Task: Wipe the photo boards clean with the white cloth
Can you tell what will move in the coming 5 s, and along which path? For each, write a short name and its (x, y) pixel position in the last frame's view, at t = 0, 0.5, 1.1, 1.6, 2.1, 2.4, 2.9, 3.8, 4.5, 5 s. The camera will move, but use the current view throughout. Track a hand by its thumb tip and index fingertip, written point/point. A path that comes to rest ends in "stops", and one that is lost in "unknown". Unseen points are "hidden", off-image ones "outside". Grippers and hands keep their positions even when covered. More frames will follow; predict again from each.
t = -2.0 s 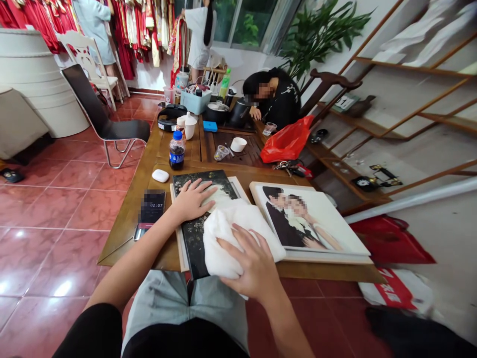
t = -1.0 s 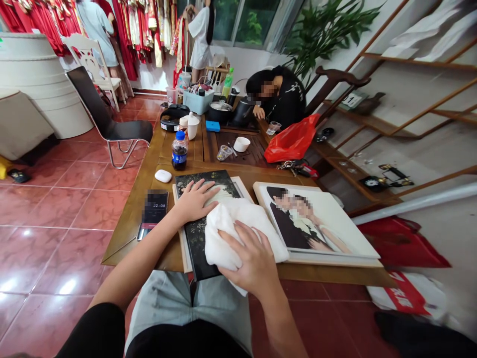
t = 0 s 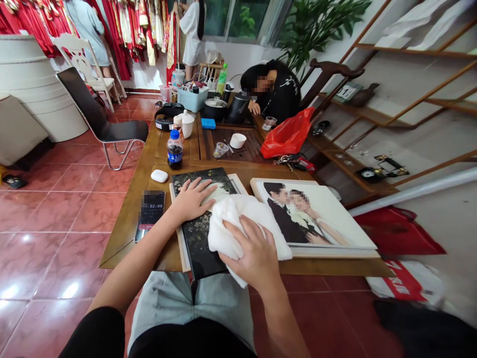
white folded cloth: (245, 231) (222, 236) (248, 233) (225, 238) (241, 236) (219, 240) (254, 238) (248, 234) (250, 234) (226, 237)
right hand: (223, 247)/(221, 223) (202, 280)/(196, 246) (227, 251)/(224, 227) (201, 277)/(199, 242) (215, 264)/(214, 236) (193, 276)/(191, 242) (230, 255)/(230, 231) (224, 255)/(223, 230) (227, 253)/(226, 228) (201, 270)/(198, 238)

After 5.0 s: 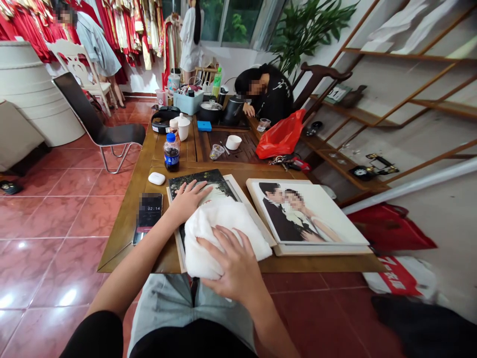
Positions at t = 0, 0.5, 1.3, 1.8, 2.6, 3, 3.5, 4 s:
white folded cloth: (224, 238) (230, 238) (224, 239) (246, 233) (244, 229) (221, 229) (244, 227) (228, 229)
left hand: (210, 202)/(213, 188) (210, 202)/(213, 188) (210, 202)/(213, 188) (211, 203)/(212, 188) (203, 198)/(210, 187) (195, 191)/(198, 181) stops
right hand: (199, 271)/(196, 240) (205, 270)/(203, 238) (199, 273)/(197, 240) (225, 253)/(221, 228) (223, 246)/(220, 223) (198, 262)/(193, 233) (224, 243)/(220, 220) (209, 257)/(203, 229)

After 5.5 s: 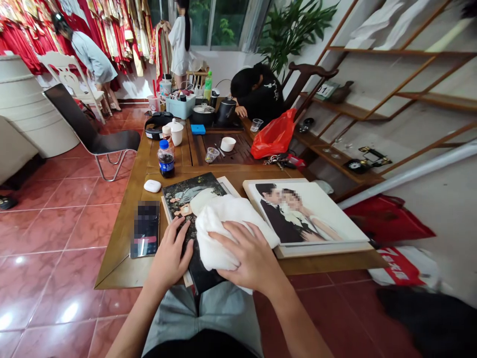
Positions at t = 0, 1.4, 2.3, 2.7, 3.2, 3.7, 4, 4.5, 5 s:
white folded cloth: (233, 232) (232, 241) (246, 235) (230, 236) (222, 222) (221, 215) (229, 209) (201, 193) (196, 190)
right hand: (217, 262)/(209, 234) (217, 279)/(208, 247) (231, 259)/(222, 233) (214, 268)/(204, 238) (207, 252)/(198, 225) (208, 243)/(199, 217) (216, 230)/(208, 208) (182, 209)/(180, 188) (181, 207)/(176, 187)

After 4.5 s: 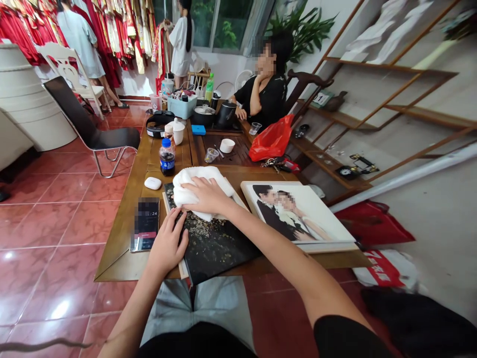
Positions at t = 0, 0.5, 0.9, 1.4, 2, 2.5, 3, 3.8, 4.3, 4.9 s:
white folded cloth: (201, 191) (196, 189) (217, 186) (208, 194) (220, 229) (219, 193) (238, 221) (235, 234) (230, 240) (237, 242)
right hand: (182, 206)/(181, 186) (181, 204)/(177, 184) (200, 198)/(198, 179) (201, 216)/(190, 195) (225, 272)/(204, 242) (205, 206)/(201, 185) (230, 247)/(219, 221) (220, 270)/(213, 240) (213, 280)/(207, 248) (218, 280)/(213, 249)

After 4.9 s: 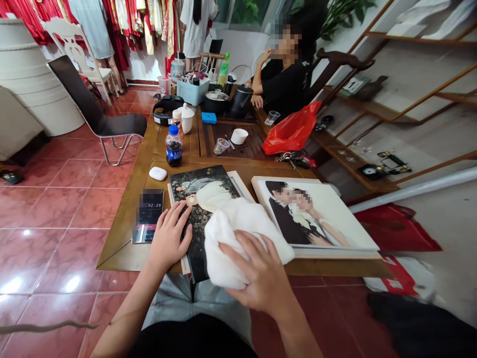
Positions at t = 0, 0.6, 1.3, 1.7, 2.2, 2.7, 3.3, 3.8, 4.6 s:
white folded cloth: (244, 241) (256, 239) (254, 228) (227, 226) (239, 207) (236, 202) (228, 198) (218, 188) (220, 185)
right hand: (221, 278)/(217, 246) (234, 263)/(230, 234) (233, 245)/(229, 220) (207, 254)/(201, 224) (221, 225)/(217, 202) (220, 221)/(216, 196) (216, 221)/(208, 197) (198, 202)/(197, 180) (204, 198)/(200, 175)

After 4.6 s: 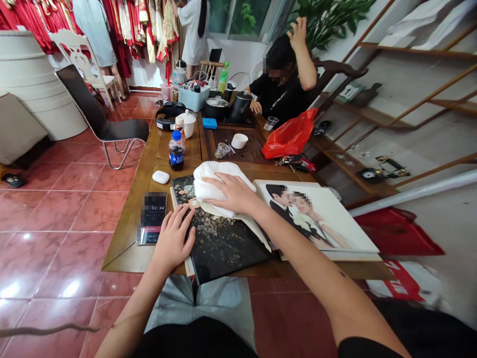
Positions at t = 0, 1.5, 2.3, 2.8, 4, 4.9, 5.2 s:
white folded cloth: (222, 188) (240, 247) (244, 219) (223, 213) (230, 196) (212, 187) (225, 192)
right hand: (206, 200)/(203, 178) (225, 289)/(216, 251) (224, 237)/(222, 211) (201, 231)/(201, 205) (209, 202)/(212, 182) (192, 202)/(192, 180) (209, 207)/(207, 185)

